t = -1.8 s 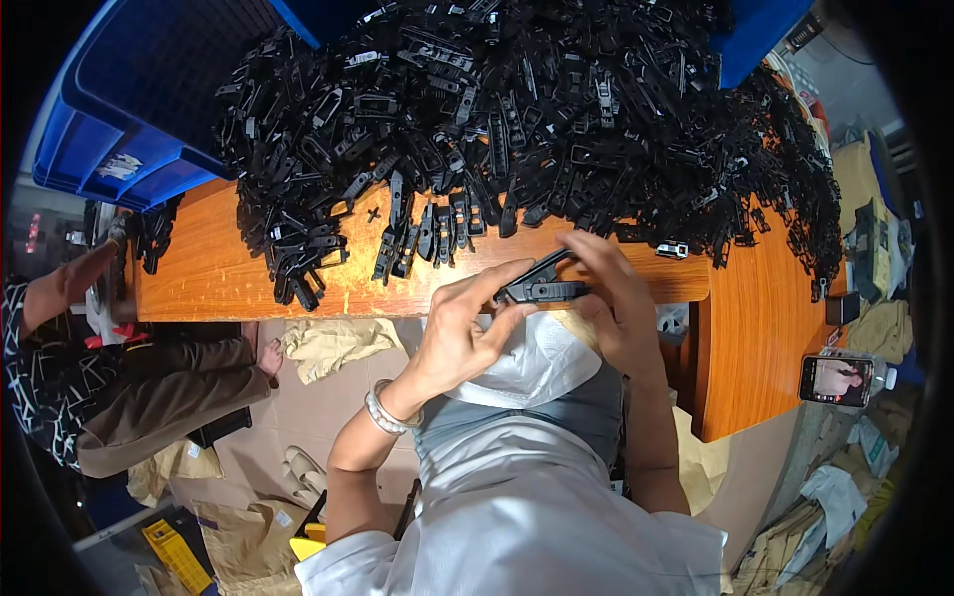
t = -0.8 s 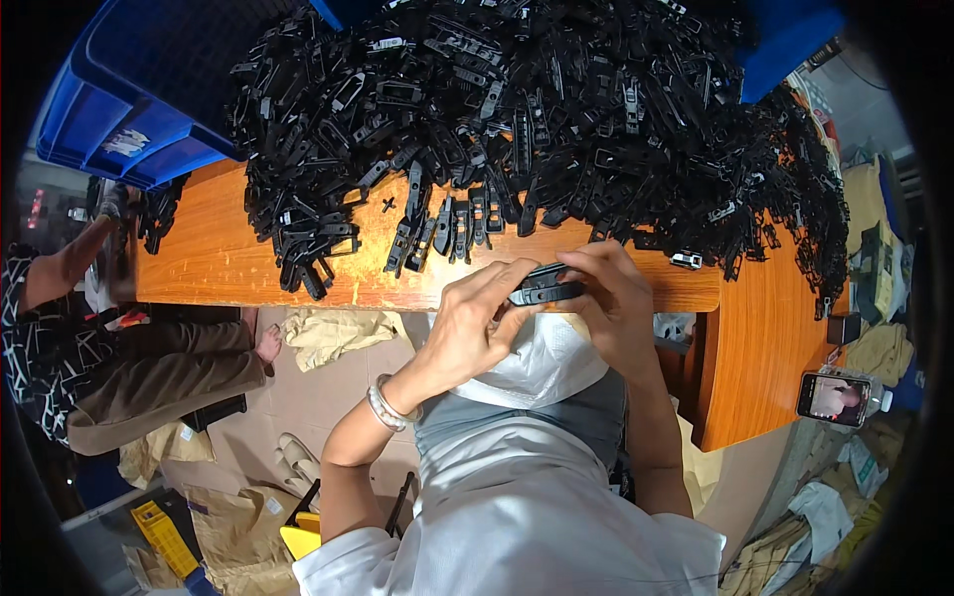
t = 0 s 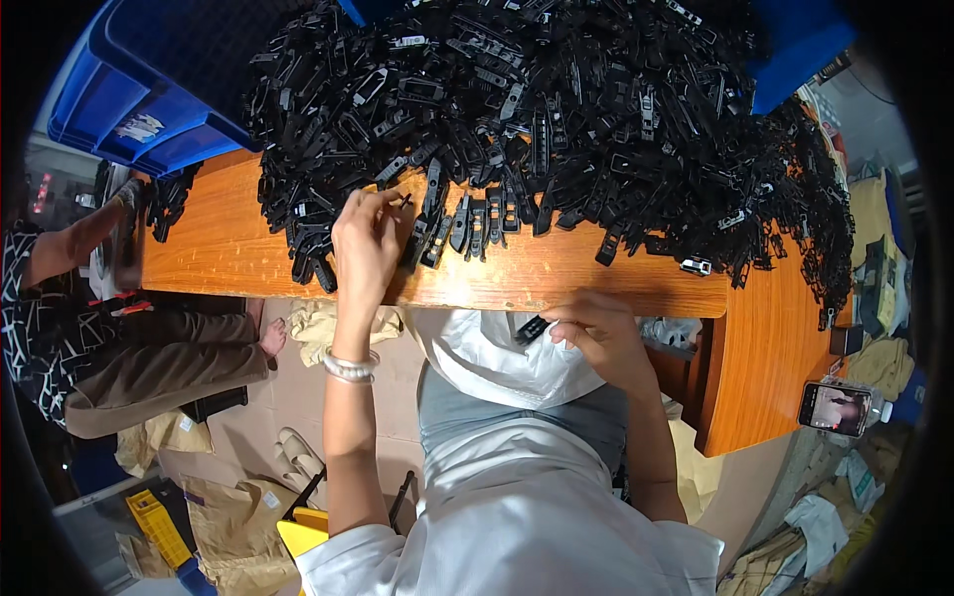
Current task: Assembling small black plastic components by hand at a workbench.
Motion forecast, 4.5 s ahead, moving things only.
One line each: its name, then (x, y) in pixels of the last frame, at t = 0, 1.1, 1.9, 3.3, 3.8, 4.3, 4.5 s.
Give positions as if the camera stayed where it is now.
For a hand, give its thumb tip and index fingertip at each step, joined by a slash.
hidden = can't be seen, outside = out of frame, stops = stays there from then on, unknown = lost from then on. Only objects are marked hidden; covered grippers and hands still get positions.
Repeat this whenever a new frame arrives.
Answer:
left hand: (391, 210)/(395, 197) (391, 187)/(384, 176) (535, 323)/(532, 314) (386, 263)/(391, 267) (397, 266)/(400, 270) (368, 272)/(364, 263) (318, 271)/(305, 250)
right hand: (556, 333)/(550, 315) (580, 321)/(570, 317) (565, 318)/(531, 337) unknown

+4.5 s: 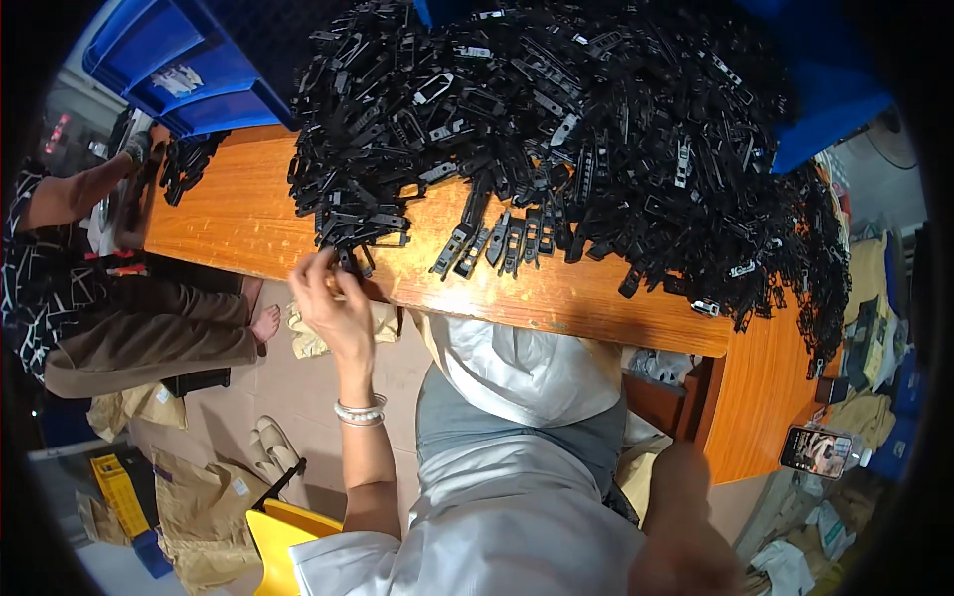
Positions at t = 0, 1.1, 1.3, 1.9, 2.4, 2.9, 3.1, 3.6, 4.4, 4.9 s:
black plastic clip body: hidden (410, 253) (399, 256) (531, 298) (547, 304) (564, 308) (562, 308) (623, 321) (581, 316) (582, 314)
small black spring clip: hidden (662, 276) (662, 276) (627, 292) (626, 294) (586, 315) hidden hidden hidden hidden
black slotted plastic lever: (632, 279) (632, 279) (632, 279) (632, 279) (632, 279) (632, 279) (632, 279) (612, 267) (593, 302) hidden
left hand: (332, 271)/(323, 249) (408, 275)/(414, 259) (394, 268)/(393, 259) (528, 314)/(517, 298) (539, 300)/(548, 274) (552, 322)/(561, 284) (553, 326)/(560, 290) (610, 282)/(600, 268) (565, 325)/(566, 301) (594, 329)/(593, 321)
right hand: outside (543, 320)/(542, 308) (605, 310)/(608, 300) (642, 295)/(648, 278) (629, 306)/(638, 291) (580, 333)/(587, 320) (574, 333)/(576, 320) (631, 332)/(632, 323) (602, 328)/(604, 319) (598, 334)/(603, 316)

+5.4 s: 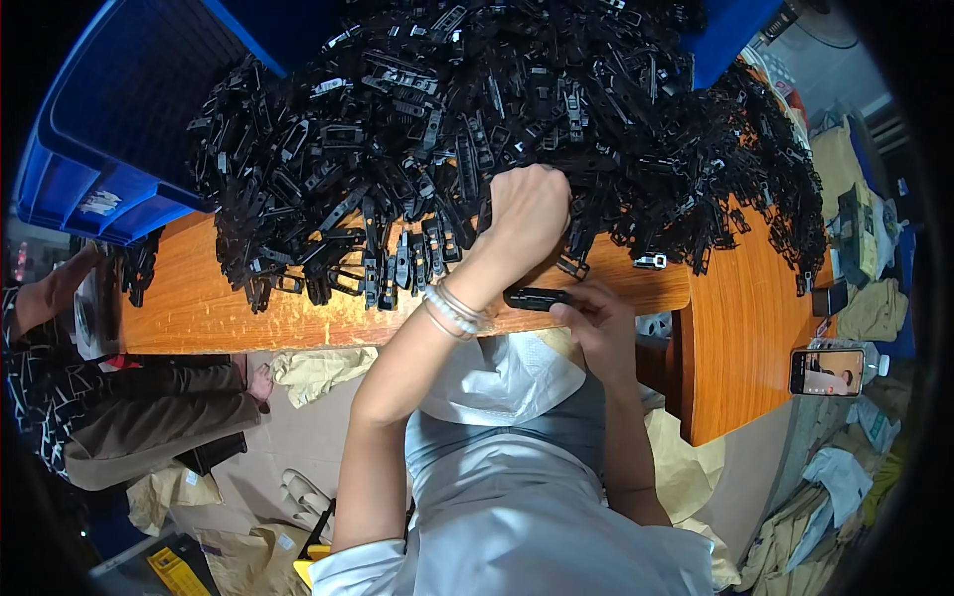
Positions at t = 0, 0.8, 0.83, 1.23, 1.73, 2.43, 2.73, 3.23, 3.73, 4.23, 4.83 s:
black plastic clip body: (537, 299) (533, 298) (534, 299) (526, 309) (511, 323) hidden hidden hidden hidden hidden hidden
black plastic lever: hidden (485, 224) (491, 225) (517, 284) (513, 309) hidden hidden hidden hidden hidden hidden
black plastic clip body: hidden hidden hidden hidden hidden (331, 275) (325, 285) (480, 307) (519, 332) (530, 313) (490, 320)
small black spring clip: (572, 267) (572, 267) (572, 267) (572, 267) (572, 267) (572, 267) (571, 271) (523, 316) hidden hidden hidden
black slotted plastic lever: hidden hidden hidden (388, 294) (388, 294) (388, 294) (388, 294) (388, 294) (388, 294) (365, 277) (463, 312)
left hand: (564, 192)/(552, 195) (480, 242)/(481, 230) (481, 250)/(487, 231) (514, 322)/(514, 274) (508, 345)/(508, 304) (342, 302)/(344, 280) (340, 303)/(339, 290) (477, 327)/(465, 278) (485, 334)/(489, 313) (367, 290)/(354, 287) (438, 311)/(470, 302)
right hand: (556, 306)/(560, 290) (553, 310)/(555, 290) (554, 311)/(556, 290) (546, 323)/(553, 293) (547, 329)/(543, 292) (531, 350)/(522, 334) (586, 284)/(590, 279) (544, 330)/(543, 316) (521, 353)/(528, 332) (543, 324)/(543, 313) (506, 328)/(507, 326)

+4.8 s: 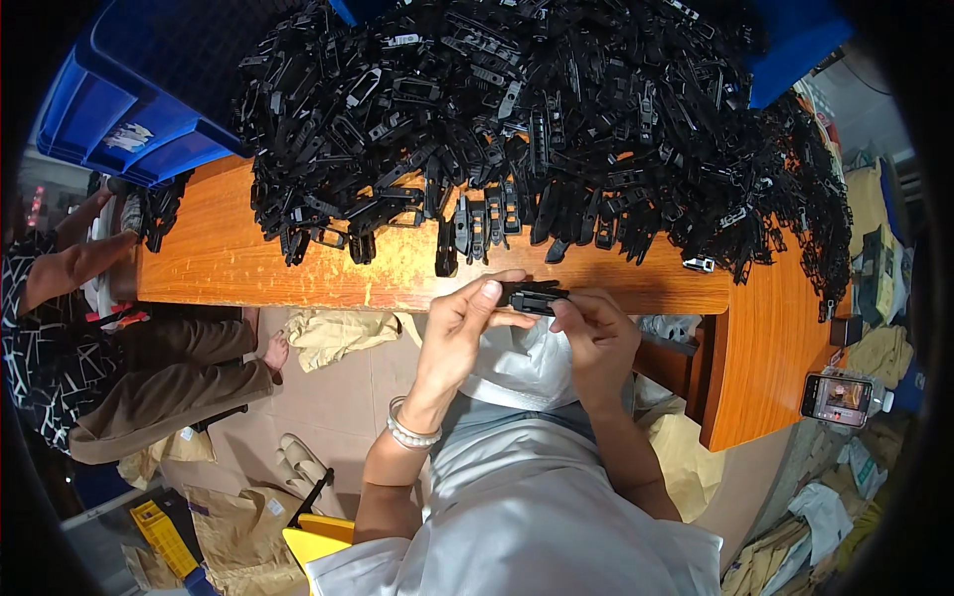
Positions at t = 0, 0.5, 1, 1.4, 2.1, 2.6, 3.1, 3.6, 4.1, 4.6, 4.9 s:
black plastic clip body: (535, 301) (534, 302) (576, 284) (578, 280) (546, 313) (520, 332) hidden hidden hidden hidden hidden
black plastic lever: hidden hidden (526, 140) (527, 198) (548, 301) hidden hidden hidden hidden hidden hidden
black plastic clip body: hidden hidden hidden hidden hidden hidden (358, 238) (520, 279) (551, 308) (565, 299) (586, 304)
small black spring clip: hidden hidden hidden hidden hidden hidden hidden hidden hidden (665, 265) (665, 285)
left hand: (493, 284)/(522, 280) (550, 307)/(545, 308) (531, 136)/(513, 140) (513, 195)/(523, 182) (554, 336)/(556, 292) (383, 230)/(380, 217) (379, 224)/(366, 219) (519, 301)/(509, 259) (547, 329)/(546, 290) (561, 313)/(560, 273) (570, 296)/(584, 283)
right hand: (556, 310)/(557, 309) (561, 311)/(565, 298) (608, 293)/(603, 290) (602, 293)/(604, 277) (572, 328)/(575, 289) (557, 336)/(546, 323) (596, 308)/(587, 300) (670, 257)/(671, 248) (706, 262)/(713, 245) (678, 276)/(680, 265) (681, 292)/(682, 280)

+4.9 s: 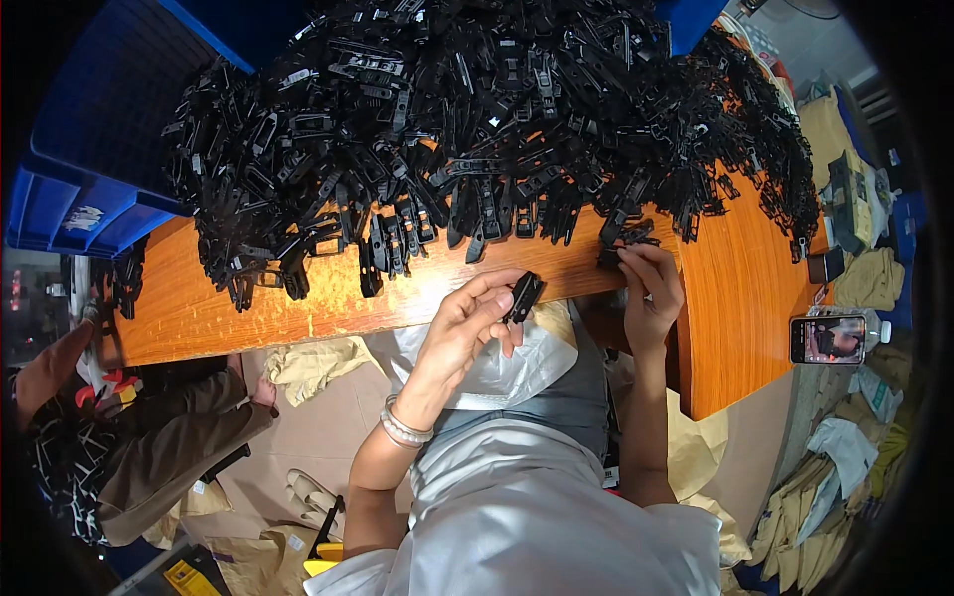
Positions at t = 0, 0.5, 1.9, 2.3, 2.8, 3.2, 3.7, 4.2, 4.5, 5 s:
black plastic clip body: (523, 297) (524, 295) (552, 281) (531, 281) (563, 296) (598, 287) (575, 284) (553, 294) (546, 308) hidden
black slotted plastic lever: hidden hidden (504, 244) (530, 266) hidden hidden hidden hidden hidden hidden
black plastic lever: hidden hidden hidden hidden hidden (594, 183) (541, 234) (545, 269) (543, 295) hidden
left hand: (503, 291)/(520, 274) (503, 288)/(523, 277) (474, 237)/(476, 245) (512, 265)/(517, 296) (564, 277)/(564, 285) (614, 220)/(599, 208) (527, 222)/(531, 223) (540, 312)/(533, 267) (523, 327)/(527, 284) (345, 269)/(343, 247)
right hand: (630, 263)/(627, 251) (625, 269)/(620, 257) (572, 286)/(573, 277) (550, 292)/(554, 282) (583, 298)/(578, 284) (607, 288)/(607, 280) (599, 291)/(601, 281) (577, 307)/(581, 281) (559, 317)/(562, 278) (535, 328)/(514, 315)

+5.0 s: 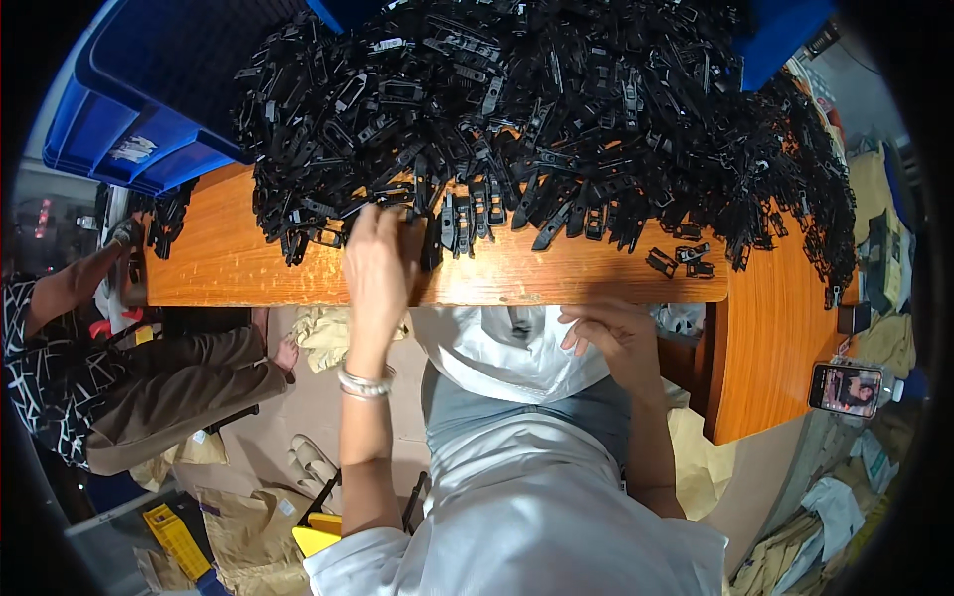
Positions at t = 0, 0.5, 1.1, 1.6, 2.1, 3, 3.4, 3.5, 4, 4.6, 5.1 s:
black plastic clip body: hidden (380, 211) (429, 263) (507, 307) (572, 301) (524, 277) (524, 275) (511, 275) (531, 281) (563, 279) (539, 265)
small black spring clip: (662, 262) (660, 261) (576, 285) (524, 302) hidden hidden hidden hidden hidden hidden hidden
black slotted plastic lever: hidden hidden hidden (443, 225) (442, 225) (544, 274) (540, 266) (531, 268) hidden hidden hidden
left hand: (404, 242)/(405, 220) (383, 230)/(380, 222) (431, 262)/(421, 231) (508, 326)/(513, 288) (437, 209)/(429, 203) (501, 288)/(510, 279) (527, 294)/(527, 289) (534, 294)/(531, 286) (550, 290)/(553, 291) (471, 114)/(467, 117) (454, 136)/(443, 143)
right hand: (583, 328)/(566, 312) (662, 279)/(667, 272) (586, 304)/(591, 289) (529, 325)/(522, 310) (584, 306)/(578, 300) (570, 272)/(556, 276) (560, 282)/(556, 287) (550, 290)/(548, 295) (560, 289)/(557, 279) (593, 282)/(581, 276) (563, 269)/(561, 253)

